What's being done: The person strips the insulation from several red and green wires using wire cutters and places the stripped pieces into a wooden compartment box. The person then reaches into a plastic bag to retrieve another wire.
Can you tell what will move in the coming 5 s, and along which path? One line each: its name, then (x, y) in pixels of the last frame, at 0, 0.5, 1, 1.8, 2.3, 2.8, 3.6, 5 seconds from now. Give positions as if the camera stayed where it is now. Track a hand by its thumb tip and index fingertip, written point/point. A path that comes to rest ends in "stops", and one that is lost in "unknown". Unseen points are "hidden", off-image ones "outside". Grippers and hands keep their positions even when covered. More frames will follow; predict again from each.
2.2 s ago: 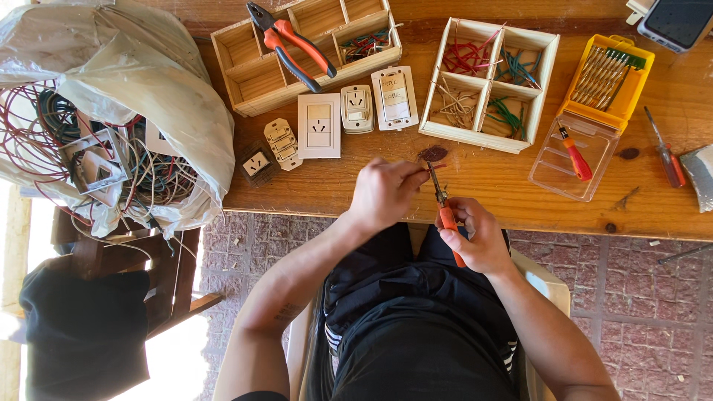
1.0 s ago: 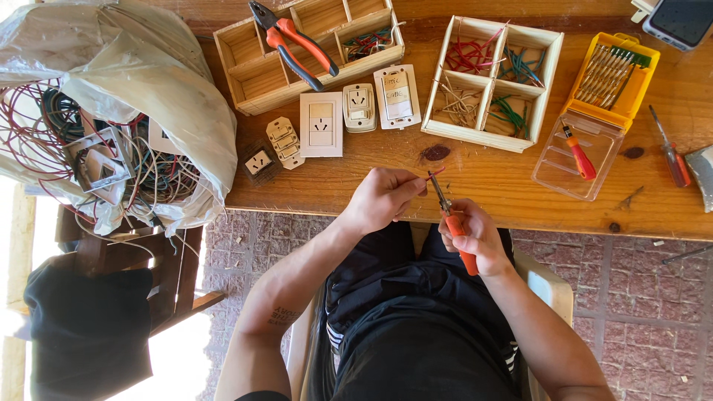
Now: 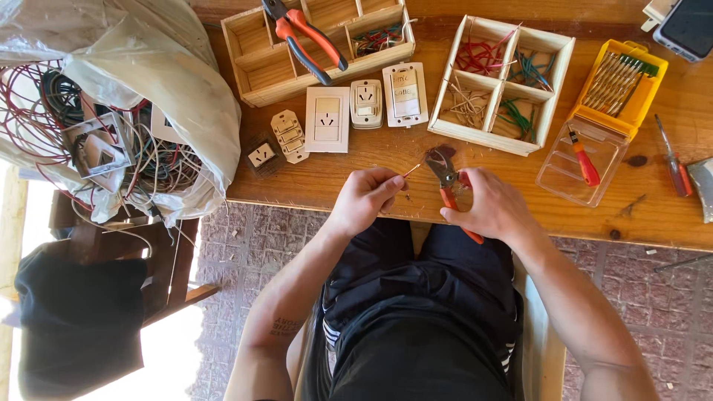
orange-handled wire cutters: (452, 189) (460, 174) stops
short red wire piece: (404, 175) (414, 182) (427, 186) (432, 190) (436, 189) (439, 187) (448, 173) (445, 175)
left hand: (400, 178)/(406, 189) (410, 184)/(415, 194) (424, 189)/(421, 188) (430, 192)/(422, 191) (433, 196)/(424, 191) (431, 189)/(419, 195) (435, 174)/(427, 176) (437, 179)/(429, 172)
right hand: (440, 214)/(462, 176) (439, 191)/(443, 167) (436, 187)/(438, 181) (440, 190)/(442, 187) (444, 189)/(448, 185) (450, 186)/(455, 185) (462, 169)/(466, 168) (473, 169)/(481, 194)

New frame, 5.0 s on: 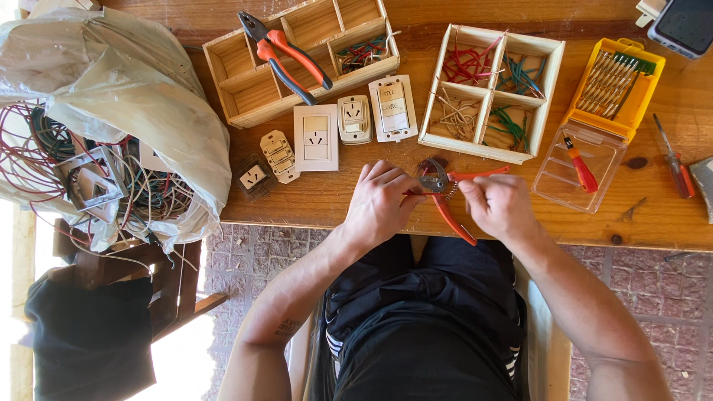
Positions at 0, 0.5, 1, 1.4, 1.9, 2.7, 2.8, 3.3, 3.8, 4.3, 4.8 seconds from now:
orange-handled wire cutters: (450, 190) (450, 190) (450, 190) (450, 191) (471, 197) (463, 194) (464, 194) (448, 190) stops
short red wire piece: (435, 194) (460, 136) hidden hidden hidden hidden hidden hidden hidden hidden hidden
left hand: (427, 199)/(418, 193) (390, 185)/(380, 179) (378, 210)/(366, 230) (384, 213)/(378, 230) (412, 201)/(396, 206) (345, 60)/(361, 48) (362, 55)/(356, 31) (379, 173)/(374, 189) (421, 201)/(397, 218) (433, 173)/(429, 153) (436, 155)/(440, 154)
right hand: (463, 187)/(474, 210) (474, 145)/(480, 146) (466, 74)/(491, 64) (437, 220)/(461, 167) (457, 218)/(484, 183) (453, 216)/(476, 183) (453, 217)/(475, 183) (443, 211)/(455, 174) (437, 216)/(456, 170) (504, 162)/(505, 154) (506, 174)/(499, 173)

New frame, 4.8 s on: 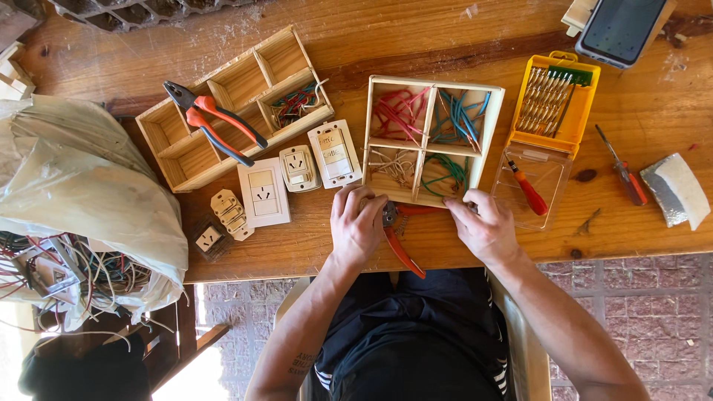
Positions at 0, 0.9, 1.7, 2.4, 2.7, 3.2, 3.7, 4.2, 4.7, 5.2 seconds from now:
orange-handled wire cutters: (400, 222) (388, 222) (294, 306) (261, 307) (259, 304) (271, 303) (254, 313) (207, 280) (189, 266) (177, 275)
green wire: hidden hidden hidden hidden hidden hidden (117, 304) (143, 310) (131, 309) (125, 301)
left hand: (381, 199)/(384, 198) (359, 243)/(352, 229) (254, 305)/(250, 281) (108, 306)/(109, 288) (136, 282)/(134, 274) (122, 279)/(124, 278) (126, 312)/(132, 311) (151, 312)/(149, 317) (137, 314)/(140, 323) (127, 308)/(135, 313)
right hand: (457, 204)/(450, 205) (380, 264)/(402, 207) (279, 335)/(269, 300) (246, 343)/(244, 329) (240, 339)/(239, 319) (254, 337)/(254, 310) (233, 347)/(240, 332) (181, 306)/(207, 305) (164, 291)/(190, 287) (150, 301)/(177, 297)

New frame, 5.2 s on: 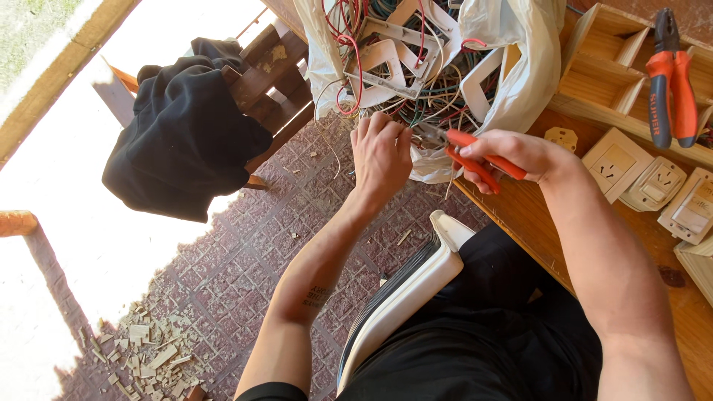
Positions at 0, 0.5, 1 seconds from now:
orange-handled wire cutters: (468, 150) (450, 146) (451, 149)
left hand: (409, 132)/(402, 140) (410, 139)/(402, 151) (401, 145)/(393, 154)
right hand: (461, 154)/(464, 169) (444, 149)/(443, 163) (443, 157)/(442, 165)

